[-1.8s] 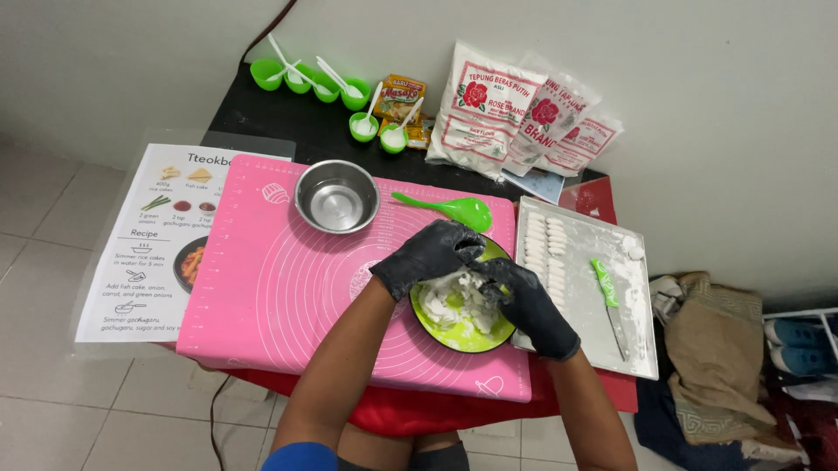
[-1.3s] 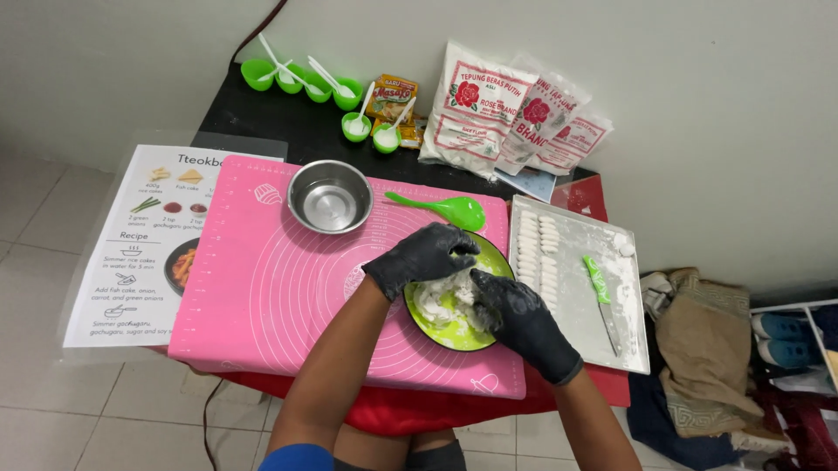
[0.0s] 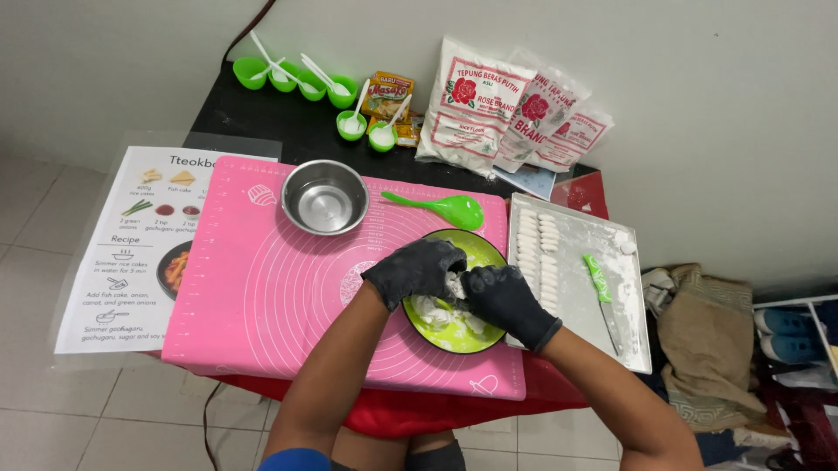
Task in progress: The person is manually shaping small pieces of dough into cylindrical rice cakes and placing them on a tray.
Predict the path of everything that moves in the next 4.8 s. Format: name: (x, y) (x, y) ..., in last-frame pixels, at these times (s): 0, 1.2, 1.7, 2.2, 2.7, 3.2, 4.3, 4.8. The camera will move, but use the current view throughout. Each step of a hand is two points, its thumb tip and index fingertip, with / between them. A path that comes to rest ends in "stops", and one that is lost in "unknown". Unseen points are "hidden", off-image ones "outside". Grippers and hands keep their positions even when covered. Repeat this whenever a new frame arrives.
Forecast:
crumbly white dough mass: (453, 288) (458, 294) (460, 294) (457, 294) (462, 288) (460, 294) (470, 294) (471, 289)
left hand: (457, 304)/(461, 272) (465, 302)/(464, 279) (467, 296)/(461, 275) (468, 287)/(462, 274) (468, 264)/(464, 265) (479, 264)/(472, 268) (476, 283)/(474, 278) (471, 275)/(467, 268)
right hand: (462, 305)/(470, 281) (475, 308)/(469, 285) (471, 301)/(469, 281) (478, 307)/(475, 276) (448, 332)/(440, 295) (473, 300)/(478, 272) (482, 292)/(485, 269) (488, 296)/(493, 272)

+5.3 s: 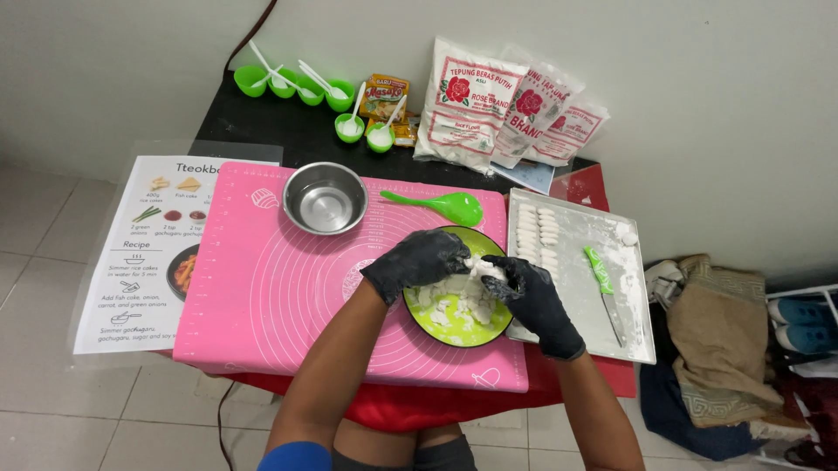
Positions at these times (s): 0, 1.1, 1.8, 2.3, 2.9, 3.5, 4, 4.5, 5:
left hand: (469, 265)/(466, 257) (478, 277)/(467, 271) (477, 275)/(470, 267) (476, 279)/(472, 265) (478, 275)/(472, 271) (478, 279)/(470, 272) (477, 278)/(476, 269) (468, 271)/(468, 260) (458, 272)/(465, 254)
right hand: (484, 281)/(486, 255) (479, 288)/(480, 267) (482, 273)/(486, 258) (479, 274)/(484, 255) (480, 282)/(485, 266) (477, 284)/(480, 268) (475, 294)/(478, 272) (475, 287)/(476, 273) (477, 299)/(476, 273)

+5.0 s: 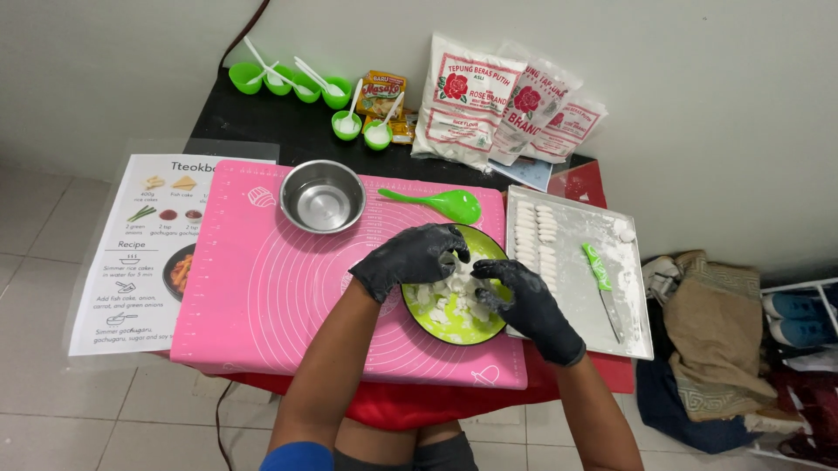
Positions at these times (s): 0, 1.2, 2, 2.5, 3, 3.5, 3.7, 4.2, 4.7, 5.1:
left hand: (457, 269)/(464, 251) (451, 292)/(463, 259) stops
right hand: (476, 296)/(475, 270) (472, 306)/(475, 271) (457, 329)/(464, 292) (489, 290)/(480, 261) (499, 305)/(475, 262) (482, 301)/(470, 259) (487, 301)/(482, 263) (485, 295)/(481, 267) stops

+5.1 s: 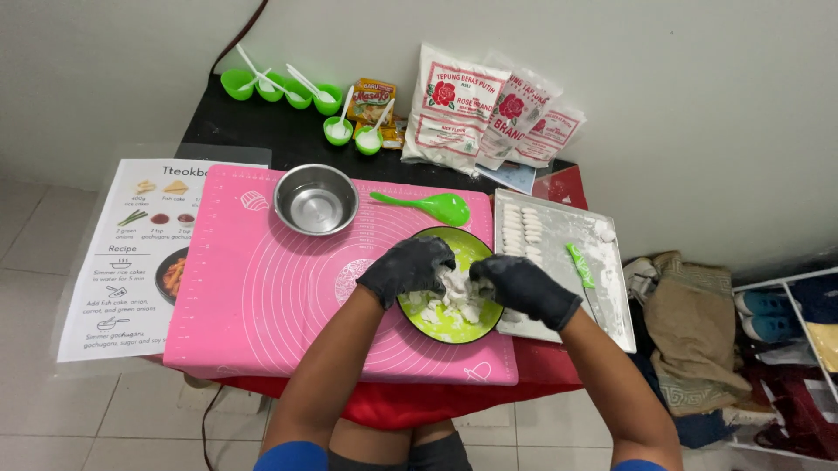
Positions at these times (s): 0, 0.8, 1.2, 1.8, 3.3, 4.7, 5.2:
small white dough piece: hidden (465, 241) (460, 241) (481, 232) (462, 230) (458, 242) (462, 238)
left hand: (447, 295)/(450, 265) (470, 257)/(470, 233) (472, 254)/(471, 234) (485, 251)/(481, 219) (463, 240)/(464, 236) (477, 227)/(475, 234) (494, 240)/(490, 228)
right hand: (475, 294)/(472, 274) (466, 251)/(477, 224) (470, 254)/(473, 227) (479, 246)/(490, 222) (486, 240)/(488, 228) (458, 261)/(472, 238) (455, 266)/(470, 245)

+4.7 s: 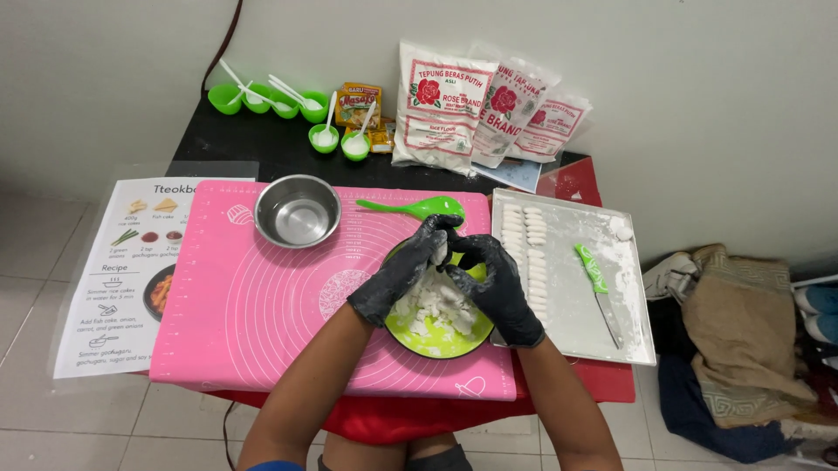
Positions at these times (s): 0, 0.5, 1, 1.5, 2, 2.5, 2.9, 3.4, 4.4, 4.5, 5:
small white dough piece: (440, 247) (448, 242) (455, 238) (432, 240) (416, 246) (425, 248) (432, 245) (440, 241) (446, 234) (450, 243) (455, 249)
left hand: (458, 231)/(460, 237) (475, 245)/(475, 231) (453, 259)/(460, 241) (439, 217)/(446, 223) (416, 207)/(431, 243) (432, 208)/(442, 238) (413, 205)/(415, 253) (441, 221)/(453, 214) (461, 246)/(457, 220) (462, 253)/(461, 228) (466, 260)/(467, 239)
right hand: (440, 268)/(454, 242) (440, 273)/(454, 251) (443, 268)/(453, 246) (466, 247)/(469, 234) (469, 248)/(467, 238) (464, 250)/(462, 240) (462, 250)/(460, 240) (471, 247)/(470, 235) (466, 247)/(465, 234) (459, 251)/(467, 231) (463, 254)/(470, 236)

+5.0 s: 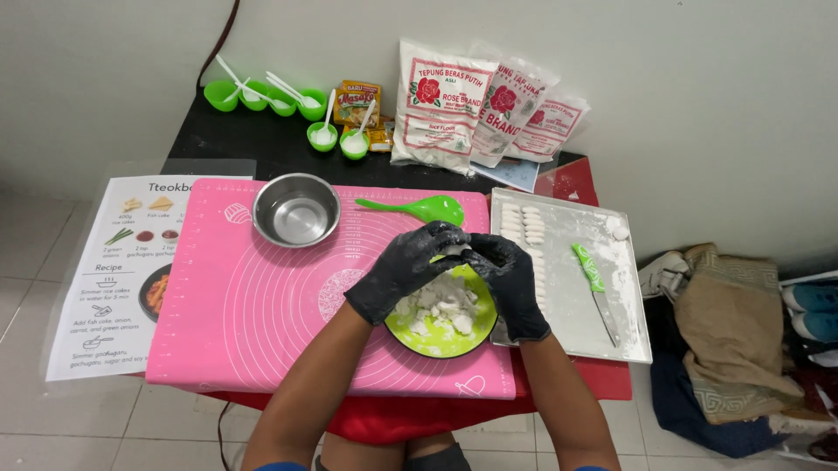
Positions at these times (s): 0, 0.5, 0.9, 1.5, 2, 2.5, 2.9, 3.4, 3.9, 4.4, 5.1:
right hand: (462, 255)/(470, 236) (466, 249)/(471, 234) (477, 245)/(479, 236) (476, 245)/(481, 238) (464, 251)/(469, 224) (465, 249)/(471, 236) (468, 244)/(473, 228) (465, 249)/(473, 231) stops

